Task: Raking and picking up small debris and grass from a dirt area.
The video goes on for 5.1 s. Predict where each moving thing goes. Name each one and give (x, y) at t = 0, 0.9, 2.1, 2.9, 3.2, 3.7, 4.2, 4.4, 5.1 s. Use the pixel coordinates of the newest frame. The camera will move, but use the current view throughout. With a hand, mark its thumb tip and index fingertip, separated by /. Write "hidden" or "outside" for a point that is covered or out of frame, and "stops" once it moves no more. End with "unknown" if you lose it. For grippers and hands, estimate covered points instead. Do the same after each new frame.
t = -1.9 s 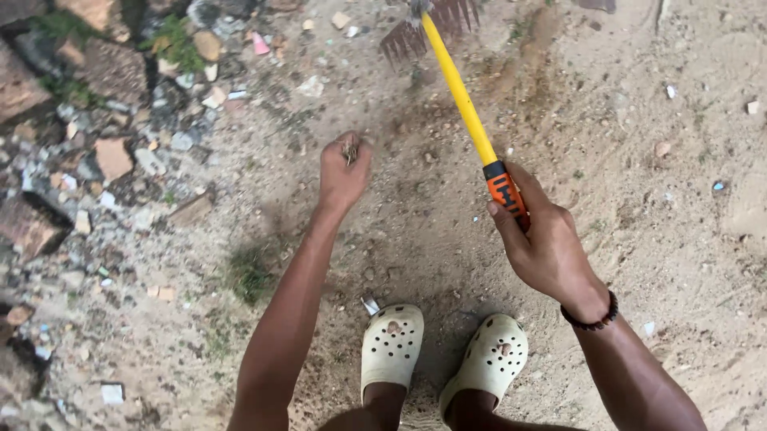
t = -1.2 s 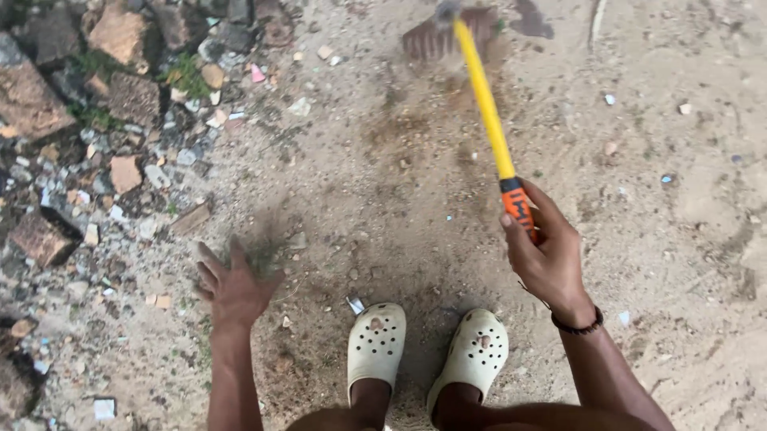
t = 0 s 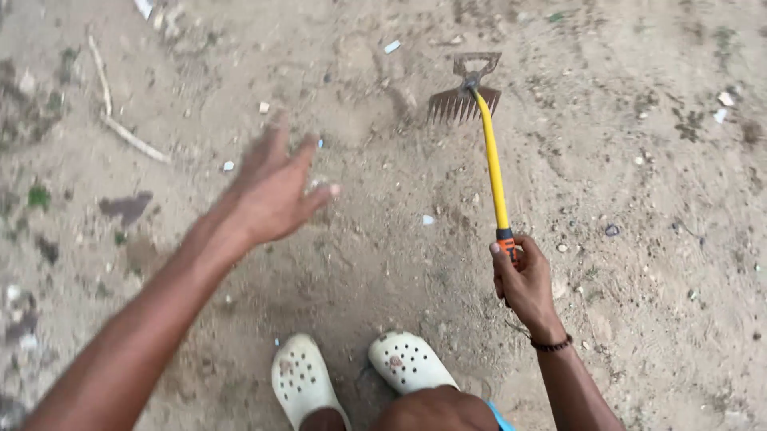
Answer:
yellow-handled hand rake: (494, 162) (463, 122) (155, 82) (102, 154) (122, 155) (183, 169) (179, 69) (182, 64) (127, 153)
small green weed tuft: (38, 195) (38, 195) (38, 195) (38, 195) (38, 195) (38, 195) (38, 195) (43, 184) outside
left hand: (335, 190)/(309, 134) (309, 217)/(280, 175) (161, 302)/(127, 305) (155, 267)/(126, 290) (167, 258)/(150, 262) (188, 241)/(175, 233) (237, 183)/(222, 180) (242, 175)/(233, 176) (202, 291)/(199, 299)
right hand: (493, 246)/(497, 249) (495, 215)/(505, 217) (235, 114)/(238, 106) (196, 160)/(176, 149) (217, 154)/(193, 139) (262, 164)/(240, 154) (259, 99)/(255, 74) (262, 92)/(255, 67) (223, 157)/(197, 134)

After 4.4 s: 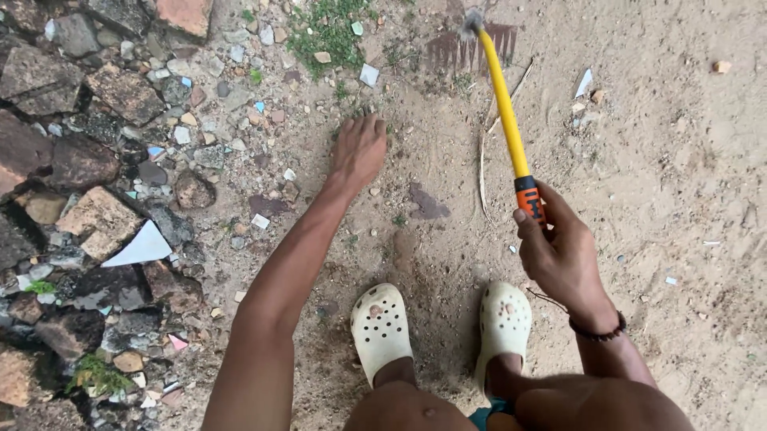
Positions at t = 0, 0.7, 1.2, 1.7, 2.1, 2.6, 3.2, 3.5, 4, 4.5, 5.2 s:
yellow-handled hand rake: (507, 111) (382, 75) (375, 144) (483, 184) (362, 158) (363, 203) (345, 173) (328, 204) (389, 144) (406, 145) (398, 151)
small green weed tuft: (363, 115) (152, 212) (154, 286) (113, 318) (196, 324) (214, 330) (204, 353) (186, 416) hidden hidden hidden
thin bent pale stick: (487, 132) (487, 132) (323, 136) (452, 161) (424, 109) stops
left hand: (384, 136)/(377, 125) (259, 176)/(252, 182) (218, 270)/(219, 268) (133, 313)/(139, 314) (285, 280)/(286, 285) (294, 294)/(296, 298) (230, 333)/(233, 336) (185, 411)/(187, 410) (317, 197)/(295, 187) (300, 200)/(305, 185) (266, 207)/(267, 214)
right hand: (519, 217)/(531, 184) (430, 182)/(437, 140) (436, 234)/(433, 196) (536, 270)/(539, 237) (431, 257)/(429, 216) (436, 274)/(424, 238) (417, 261)/(411, 222) (409, 272)/(398, 240) (440, 234)/(441, 199) (451, 231)/(453, 200) (445, 234)/(447, 202)

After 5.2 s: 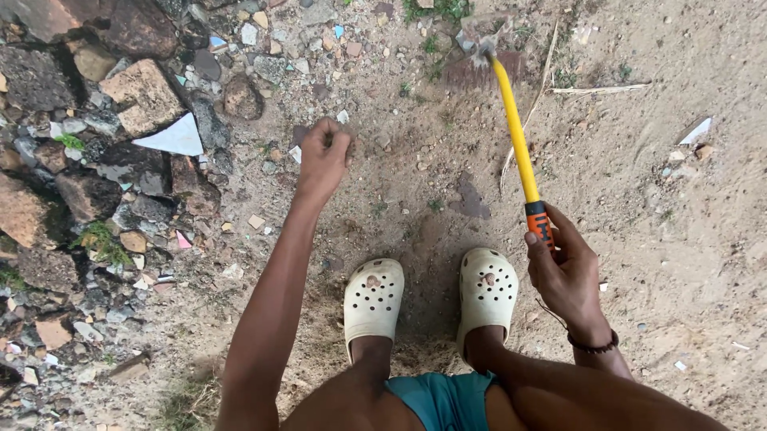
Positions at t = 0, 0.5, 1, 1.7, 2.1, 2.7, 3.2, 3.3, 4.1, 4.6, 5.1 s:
yellow-handled hand rake: (516, 132) (547, 121) (551, 124) (553, 118) (565, 118) (575, 118) (556, 110) (552, 94) (508, 86) (494, 123) (555, 114)
handful of grass bits and debris: (328, 140) (438, 106) (422, 107) (416, 99) hidden hidden hidden (419, 74) (370, 84) (395, 81) (429, 61)
left hand: (347, 136)/(345, 143) (441, 119)/(451, 98) (428, 114)/(430, 114) (417, 100)/(413, 101) (440, 111)/(443, 100) (432, 77)/(432, 64) (439, 93)/(429, 100) (432, 84)/(424, 95) (383, 71)/(389, 82) (403, 76)/(404, 68) (423, 76)/(431, 54)
right hand: (530, 240)/(543, 207) (548, 231)/(564, 199) (550, 226)/(563, 198) (551, 222)/(564, 192) (558, 227)/(571, 197) (566, 227)/(581, 198) (554, 224)/(572, 191) (548, 215)/(567, 182) (515, 214)/(534, 178) (524, 231)/(537, 195) (551, 225)/(572, 192)

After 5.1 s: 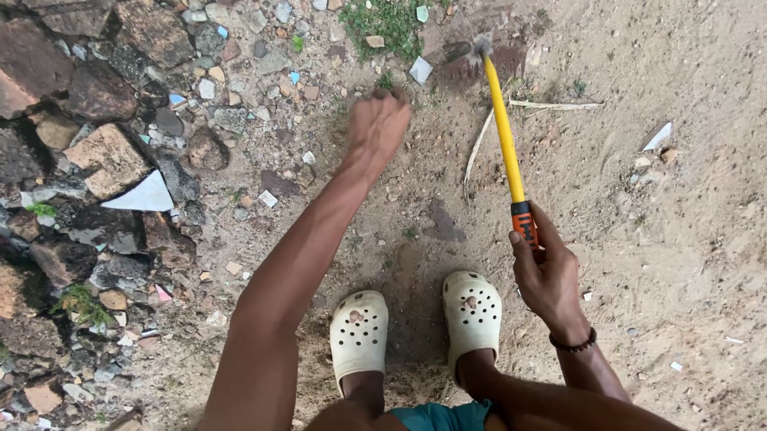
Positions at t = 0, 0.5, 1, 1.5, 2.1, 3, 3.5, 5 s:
yellow-handled hand rake: (505, 132) (492, 133) (419, 161) (470, 115) (455, 114) (383, 127) (583, 37) outside
handful of grass bits and debris: (385, 91) (343, 105) (286, 131) (351, 137) (354, 120) (293, 145) (321, 145) (266, 90)
left hand: (380, 105)/(386, 84) (360, 108)/(358, 118) (299, 121)/(299, 123) (358, 139)/(353, 125) (362, 129)/(364, 120) (302, 139)/(307, 146) (330, 141)/(313, 122) (299, 86)/(286, 80)
right hand: (516, 238)/(532, 204) (502, 237)/(517, 204) (469, 255)/(473, 216) (494, 231)/(509, 191) (481, 221)/(495, 184) (433, 231)/(440, 194) (554, 160)/(578, 127) (493, 126)/(512, 74)

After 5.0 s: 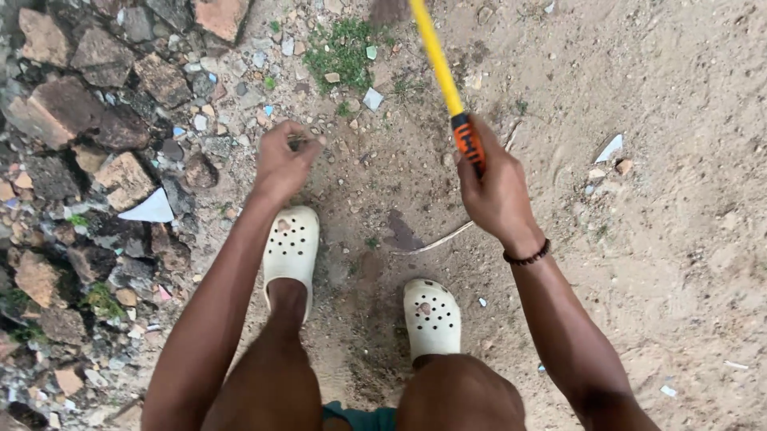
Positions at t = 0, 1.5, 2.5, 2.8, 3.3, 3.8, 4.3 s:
yellow-handled hand rake: (434, 50) (493, 111) (509, 136) (547, 135) (544, 116) (492, 107) (525, 65)
handful of grass bits and debris: (296, 142) (376, 103) (395, 101) (389, 103) (378, 106) (367, 109) (351, 92)
left hand: (319, 138)/(311, 135) (388, 103)/(390, 97) (406, 99)/(409, 92) (442, 114)/(456, 97) (418, 113)/(429, 100) (379, 121)/(374, 124) (359, 96)/(361, 92)
right hand: (467, 153)/(478, 112) (485, 223)/(510, 187) (490, 235)/(516, 202) (513, 234)/(543, 210) (506, 205)/(533, 184) (474, 203)/(500, 177) (488, 166)/(515, 136)

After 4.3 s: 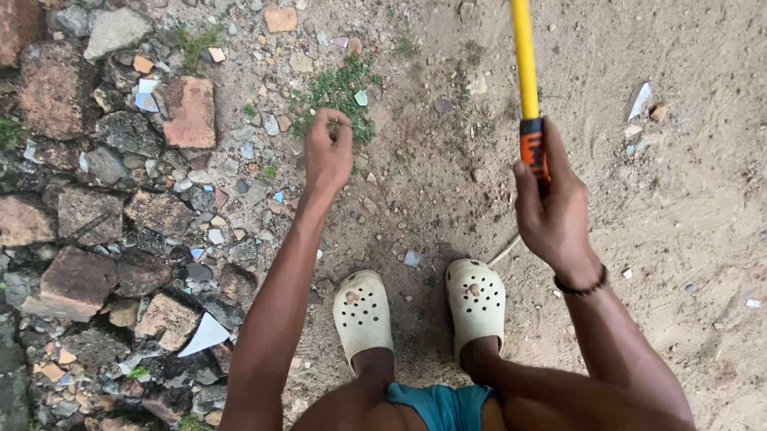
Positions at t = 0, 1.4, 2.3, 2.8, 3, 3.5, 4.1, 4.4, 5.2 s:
yellow-handled hand rake: (524, 42) (592, 57) (497, 91) (550, 45) (535, 72) (595, 57) (603, 51) (598, 58) (630, 69)
handful of grass bits and debris: (334, 129) hidden (354, 89) (374, 83) (407, 80) (405, 70) (403, 58) (420, 57) hidden
left hand: (344, 129)/(344, 126) (416, 55)/(416, 47) (367, 95)/(364, 104) (377, 84)/(383, 75) (419, 75)/(411, 68) (442, 67)/(424, 53) (422, 51)/(418, 65) (439, 53)/(434, 50) (485, 72)/(494, 44)
right hand: (518, 168)/(538, 124) (580, 188)/(607, 146) (534, 200)/(541, 158) (538, 179)/(557, 136) (542, 191)/(559, 151) (582, 176)/(605, 141) (571, 187)/(594, 149) (573, 193)/(591, 156) (613, 189)/(639, 150)

